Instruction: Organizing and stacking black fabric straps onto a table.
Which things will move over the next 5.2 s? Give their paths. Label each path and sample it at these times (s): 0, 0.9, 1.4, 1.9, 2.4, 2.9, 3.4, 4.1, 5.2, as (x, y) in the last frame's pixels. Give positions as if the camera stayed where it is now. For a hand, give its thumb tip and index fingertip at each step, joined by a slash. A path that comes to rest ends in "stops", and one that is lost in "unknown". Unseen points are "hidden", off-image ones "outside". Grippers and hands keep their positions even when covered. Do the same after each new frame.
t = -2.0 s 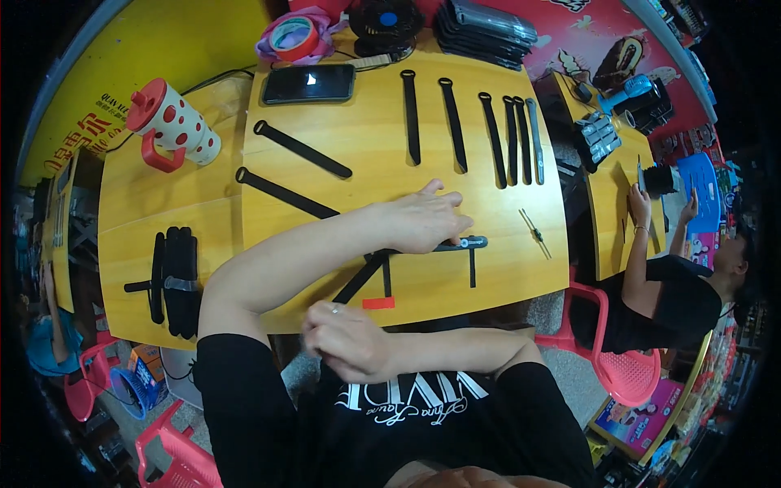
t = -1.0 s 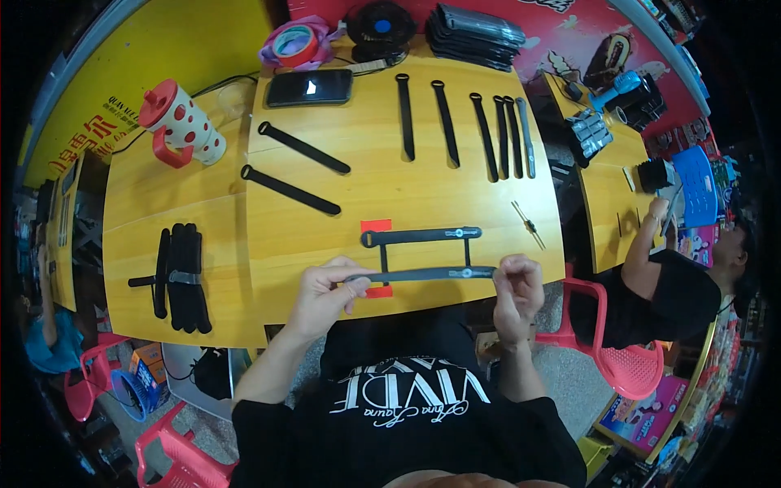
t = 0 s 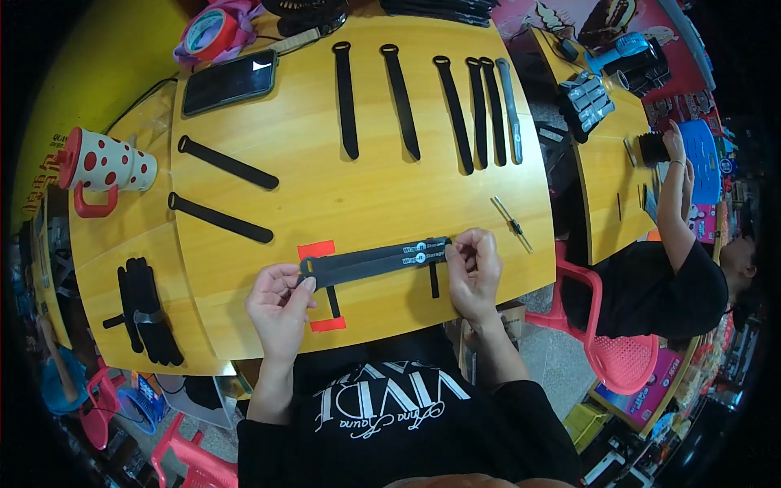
black fabric strap: (376, 266) (374, 266) (374, 266) (376, 263) (376, 262) (378, 263) (394, 257) (405, 253) (414, 346)
left hand: (308, 280)/(296, 268) (310, 279)/(298, 267) (311, 279)/(297, 268) (320, 275)/(306, 265) (321, 272)/(304, 261) (323, 278)/(305, 259) (307, 283)/(300, 253) (314, 262)/(305, 243) (390, 374)/(400, 365)
right hand: (452, 246)/(459, 244) (453, 243)/(458, 243) (454, 242)/(459, 243) (456, 243)/(460, 244) (457, 242)/(461, 246) (442, 251)/(443, 249) (319, 268)/(318, 258) (481, 239)/(486, 240) (432, 355)/(433, 332)

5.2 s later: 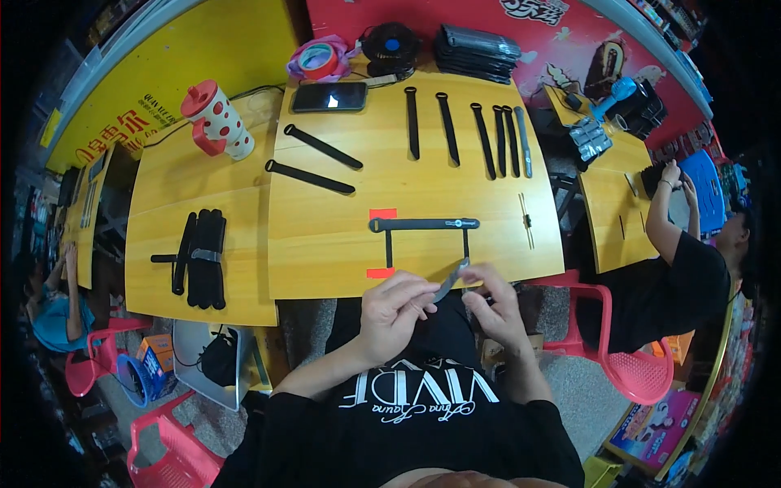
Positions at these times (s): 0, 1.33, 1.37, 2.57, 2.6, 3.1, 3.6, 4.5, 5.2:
black fabric strap: (449, 282) (427, 236) (426, 234) (425, 222) (426, 222) (426, 221) (425, 221) stops
left hand: (429, 298)/(438, 288) (374, 247)/(376, 238) (374, 246)/(375, 237) (367, 241)/(364, 232) (367, 241)/(364, 232) (368, 240)/(362, 230) (368, 240)/(361, 229) (377, 239)/(369, 230) (379, 239)/(369, 235)
right hand: (462, 299)/(464, 279) (485, 253)/(485, 244) (484, 251)/(484, 242) (478, 238)/(480, 238) (478, 238)/(480, 238) (477, 236)/(483, 234) stops

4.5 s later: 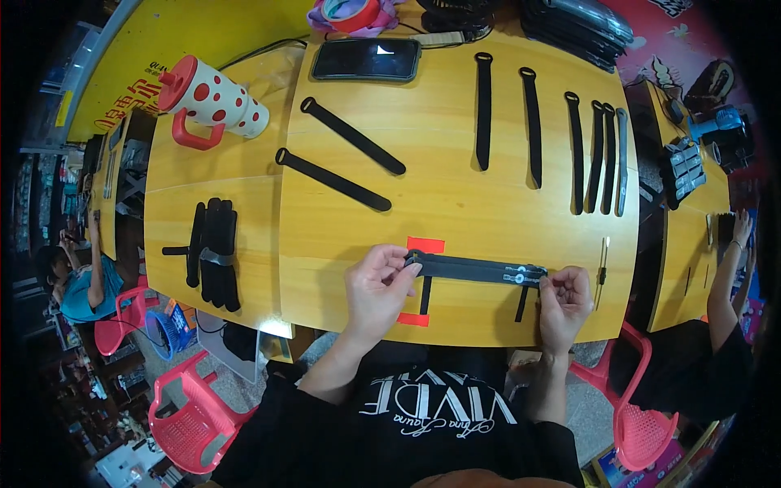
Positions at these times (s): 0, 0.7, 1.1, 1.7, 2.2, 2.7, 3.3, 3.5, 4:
black fabric strap: (332, 181) (332, 181) (332, 181) (332, 181) (332, 181) (332, 181) (303, 222) (350, 352) (448, 372)
left hand: (416, 266)/(408, 253) (420, 265)/(408, 259) (413, 260)/(400, 254) (420, 280)/(432, 267) (477, 303)/(491, 277) (479, 300)/(490, 274) (339, 218)/(342, 210) (391, 337)/(399, 328) (407, 355)/(412, 352)
right hand: (546, 280)/(555, 281) (547, 278)/(555, 280) (548, 275)/(556, 278) (545, 262)/(553, 268) (500, 299)/(513, 285) (521, 291)/(539, 268) (539, 318)/(546, 307) (469, 363)/(469, 355) (535, 357)/(526, 353)

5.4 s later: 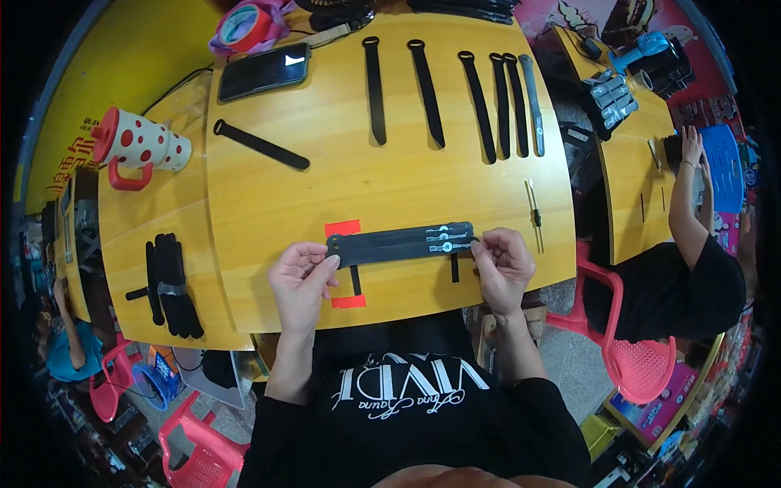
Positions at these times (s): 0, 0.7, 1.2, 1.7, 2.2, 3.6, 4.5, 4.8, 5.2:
left hand: (333, 258)/(325, 251) (332, 259)/(323, 251) (332, 260)/(324, 252) (333, 259)/(323, 253) (334, 259)/(325, 253) (343, 255)/(332, 245) (333, 250)/(325, 251) (343, 250)/(330, 251) (367, 282)/(348, 252)

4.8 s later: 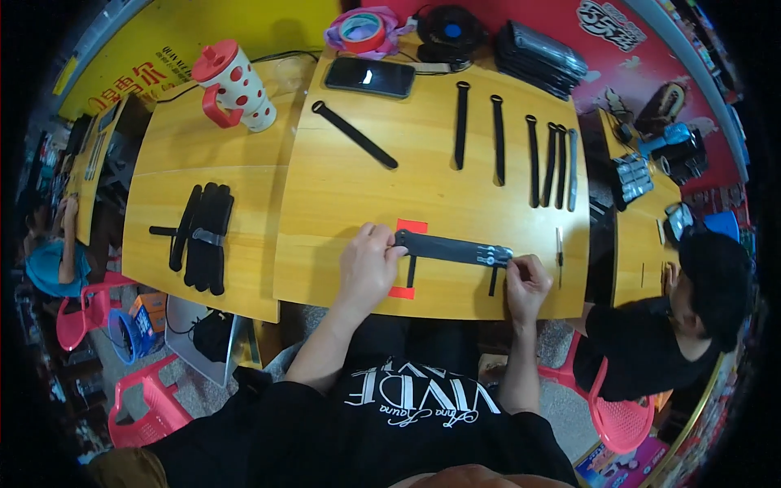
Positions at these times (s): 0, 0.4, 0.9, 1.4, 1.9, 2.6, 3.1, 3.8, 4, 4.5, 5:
black fabric strap: (355, 135) (355, 135) (355, 135) (348, 135) (341, 273) (446, 285) (455, 267) (457, 265) (451, 262) stops
left hand: (399, 248)/(388, 245) (415, 280)/(407, 250) (399, 276)/(396, 250) (368, 163)/(372, 156) (395, 276)/(404, 268) (386, 275)/(391, 273) (393, 255)/(392, 248) (390, 256)/(387, 248) stops
right hand: (514, 262)/(515, 265) (518, 267)/(519, 263) (494, 270)/(504, 257) (516, 268)/(522, 260) (457, 311)/(465, 300) (497, 298)/(498, 296) (510, 275)/(511, 267) (512, 275)/(516, 272) (508, 271)/(513, 269) stops

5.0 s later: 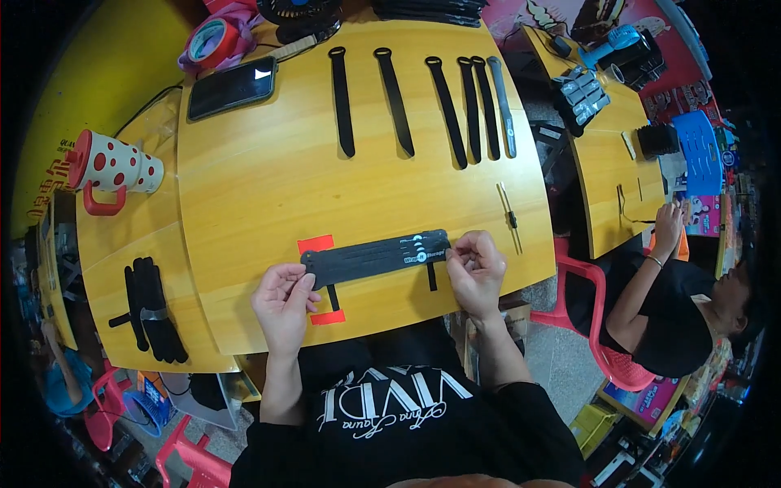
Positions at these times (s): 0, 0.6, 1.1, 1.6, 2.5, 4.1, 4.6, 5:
black fabric strap: (342, 102) (342, 102) (342, 102) (342, 102) (342, 102) (328, 108) (378, 348) (380, 303)
left hand: (308, 277)/(302, 269) (307, 276)/(301, 269) (316, 274)/(309, 266) (316, 271)/(307, 267) (312, 270)/(303, 266) (338, 297)/(311, 259) (329, 344)/(335, 337) (320, 299)/(325, 293)
right hand: (451, 250)/(457, 250) (451, 250)/(454, 251) (458, 247)/(463, 247) (458, 248)/(462, 249) (454, 248)/(458, 247) (346, 146)/(345, 134) (445, 313)/(439, 312) (460, 280)/(455, 279)

